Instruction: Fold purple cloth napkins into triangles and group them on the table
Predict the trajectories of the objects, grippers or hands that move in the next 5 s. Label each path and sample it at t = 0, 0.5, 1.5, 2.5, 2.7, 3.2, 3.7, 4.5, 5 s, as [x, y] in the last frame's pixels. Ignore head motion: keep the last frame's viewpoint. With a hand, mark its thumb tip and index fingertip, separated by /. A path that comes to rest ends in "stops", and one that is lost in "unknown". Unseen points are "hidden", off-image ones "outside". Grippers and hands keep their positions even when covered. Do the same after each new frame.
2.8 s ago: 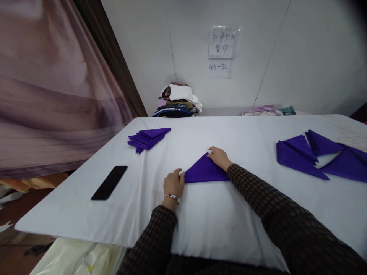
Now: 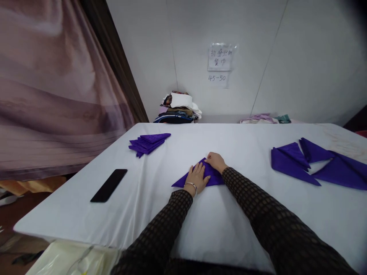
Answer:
purple cloth napkin: [204, 175] [205, 173] [208, 170] [206, 171] [205, 174] [211, 171] [210, 169] [220, 175] [221, 174]
left hand: [210, 175]/[206, 166] [207, 176]/[207, 164] [208, 176]/[204, 165] [206, 177]/[205, 166] [208, 177]/[205, 164] [209, 175]/[205, 165] [206, 175]/[204, 165] [206, 183]/[210, 175] [202, 175]/[210, 173]
right hand: [206, 160]/[207, 159] [198, 171]/[197, 163] [216, 188]/[214, 172] [196, 176]/[197, 163] [197, 167]/[199, 159] [229, 191]/[223, 181] [214, 184]/[207, 177] [240, 178]/[229, 174] [229, 211]/[216, 198]

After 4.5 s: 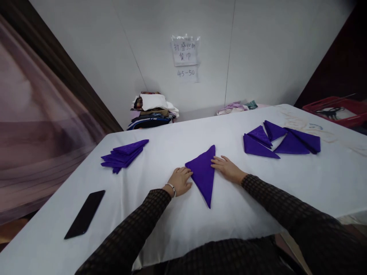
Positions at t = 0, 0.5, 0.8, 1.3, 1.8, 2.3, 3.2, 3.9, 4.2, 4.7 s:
purple cloth napkin: [203, 171] [203, 170] [203, 170] [203, 167] stops
left hand: [191, 183]/[194, 174] [187, 176]/[194, 172] [186, 174]/[193, 169] [188, 176]/[192, 170] [191, 175]/[191, 175] [190, 171]/[190, 174] [190, 169]/[188, 174] [187, 169]/[186, 171] [187, 171]/[192, 165] [189, 172]/[199, 167]
right hand: [220, 169]/[211, 168] [214, 203]/[201, 194] [215, 201]/[203, 193] [208, 183]/[205, 186] [210, 152]/[211, 155] [209, 151]/[208, 151] [210, 150]/[208, 145] [212, 151]/[210, 148] [211, 150]/[208, 151] [200, 158]/[201, 153]

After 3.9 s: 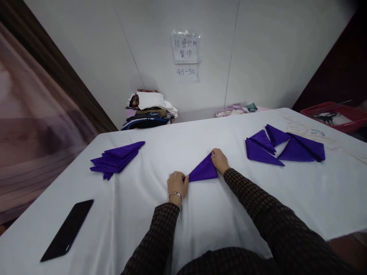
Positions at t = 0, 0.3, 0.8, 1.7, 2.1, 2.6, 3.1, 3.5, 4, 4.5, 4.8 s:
left hand: [187, 176]/[185, 178] [187, 178]/[193, 172] [188, 179]/[199, 174] [185, 182]/[193, 175] [197, 177]/[197, 169] [214, 176]/[205, 164] unknown
right hand: [213, 156]/[211, 152] [212, 155]/[209, 156] [201, 164]/[202, 158] [198, 168]/[205, 157] [199, 168]/[205, 157] [216, 153]/[212, 147] [212, 153]/[207, 153] [213, 151]/[209, 153] [211, 154]/[209, 155] [212, 155]/[211, 156] [217, 150]/[215, 151]

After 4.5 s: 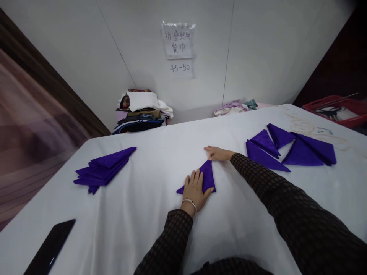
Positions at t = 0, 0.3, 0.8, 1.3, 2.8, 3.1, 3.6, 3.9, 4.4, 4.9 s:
left hand: [212, 188]/[203, 173] [212, 187]/[203, 173] [212, 188]/[203, 171] [199, 196]/[189, 179] [215, 191]/[209, 176] stops
right hand: [210, 160]/[208, 161] [215, 155]/[213, 156] [194, 176]/[196, 167] [195, 175]/[197, 165] [211, 157]/[207, 158] [213, 157]/[212, 160] [215, 153]/[212, 155] [216, 137]/[214, 138] [194, 176]/[195, 160] [196, 171]/[200, 160]

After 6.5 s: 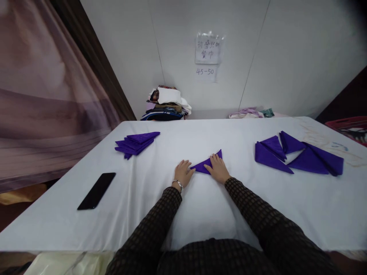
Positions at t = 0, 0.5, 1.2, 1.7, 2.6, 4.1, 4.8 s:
left hand: [194, 169]/[192, 165] [190, 167]/[192, 170] [217, 170]/[215, 158] [220, 174]/[211, 159] [218, 174]/[211, 159] stops
right hand: [205, 165]/[210, 156] [204, 165]/[210, 156] [208, 166]/[209, 156] [212, 163]/[213, 153] [212, 158]/[218, 150] [213, 153]/[215, 148] [211, 157]/[212, 151]

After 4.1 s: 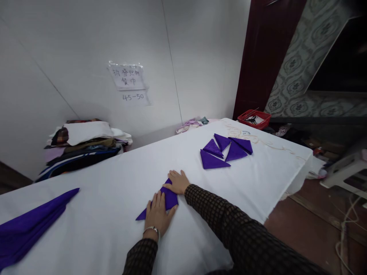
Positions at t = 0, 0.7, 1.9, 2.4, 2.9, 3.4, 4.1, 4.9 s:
left hand: [174, 205]/[163, 193] [174, 206]/[163, 194] [175, 206]/[164, 194] [175, 205]/[164, 193] [175, 205]/[164, 193] [176, 205]/[164, 193] [176, 207]/[165, 193] [145, 219]/[138, 214]
right hand: [164, 184]/[166, 176] [161, 192]/[163, 182] [165, 187]/[166, 178] [162, 190]/[164, 178] [168, 179]/[168, 174] [166, 190]/[166, 181] [161, 202]/[163, 188] [163, 200]/[166, 187]

